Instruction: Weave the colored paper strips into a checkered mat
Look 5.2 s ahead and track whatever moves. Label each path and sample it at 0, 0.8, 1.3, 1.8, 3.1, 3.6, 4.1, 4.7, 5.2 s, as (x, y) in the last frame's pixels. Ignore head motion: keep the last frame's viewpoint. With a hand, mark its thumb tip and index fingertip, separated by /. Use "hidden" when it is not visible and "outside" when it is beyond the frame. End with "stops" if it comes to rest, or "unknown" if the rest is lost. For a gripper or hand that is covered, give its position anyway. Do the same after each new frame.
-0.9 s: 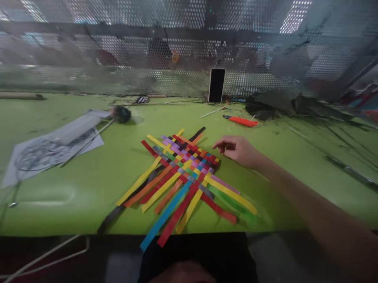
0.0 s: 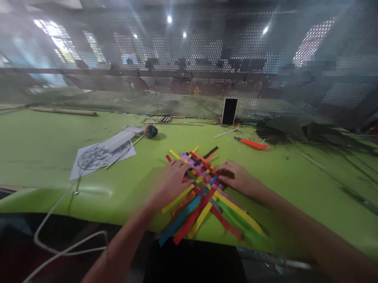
left hand: (193, 179)/(193, 168) (188, 177)/(189, 168) (190, 176)/(192, 168) (166, 180)/(167, 175) (180, 177)/(178, 175) (178, 176)/(178, 177) (168, 185)/(164, 186) (178, 177)/(178, 172) (179, 172)/(179, 171)
right hand: (218, 176)/(215, 173) (195, 167)/(191, 162) (196, 168)/(190, 164) (196, 167)/(191, 162) (197, 171)/(183, 162) (196, 170)/(183, 163) (197, 169)/(184, 163) (210, 154)/(202, 145) (196, 163)/(188, 158)

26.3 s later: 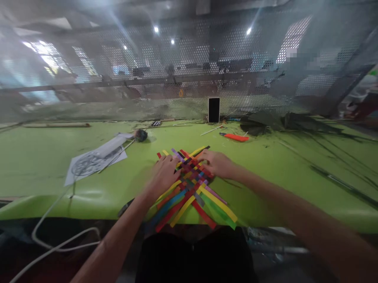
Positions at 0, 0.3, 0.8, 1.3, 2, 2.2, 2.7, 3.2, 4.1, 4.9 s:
woven mat of colored paper strips: (189, 175) (189, 173) (185, 172) (181, 176) (184, 135) (187, 131) (180, 164) (179, 170) (182, 165) (183, 165)
left hand: (179, 169)/(179, 162) (181, 169)/(179, 165) (172, 165)/(175, 166) (169, 160)/(172, 164) (123, 113)/(130, 112) (116, 126)/(124, 128) (123, 161)/(127, 160) (162, 188)/(168, 187) (165, 185)/(172, 183) (165, 181)/(170, 184)
right hand: (204, 165)/(199, 165) (213, 178)/(207, 171) (207, 167)/(199, 161) (194, 168)/(189, 166) (196, 140)/(198, 141) (192, 144)/(195, 144) (190, 166)/(190, 169) (209, 186)/(207, 190) (172, 204)/(174, 188) (176, 173)/(176, 176)

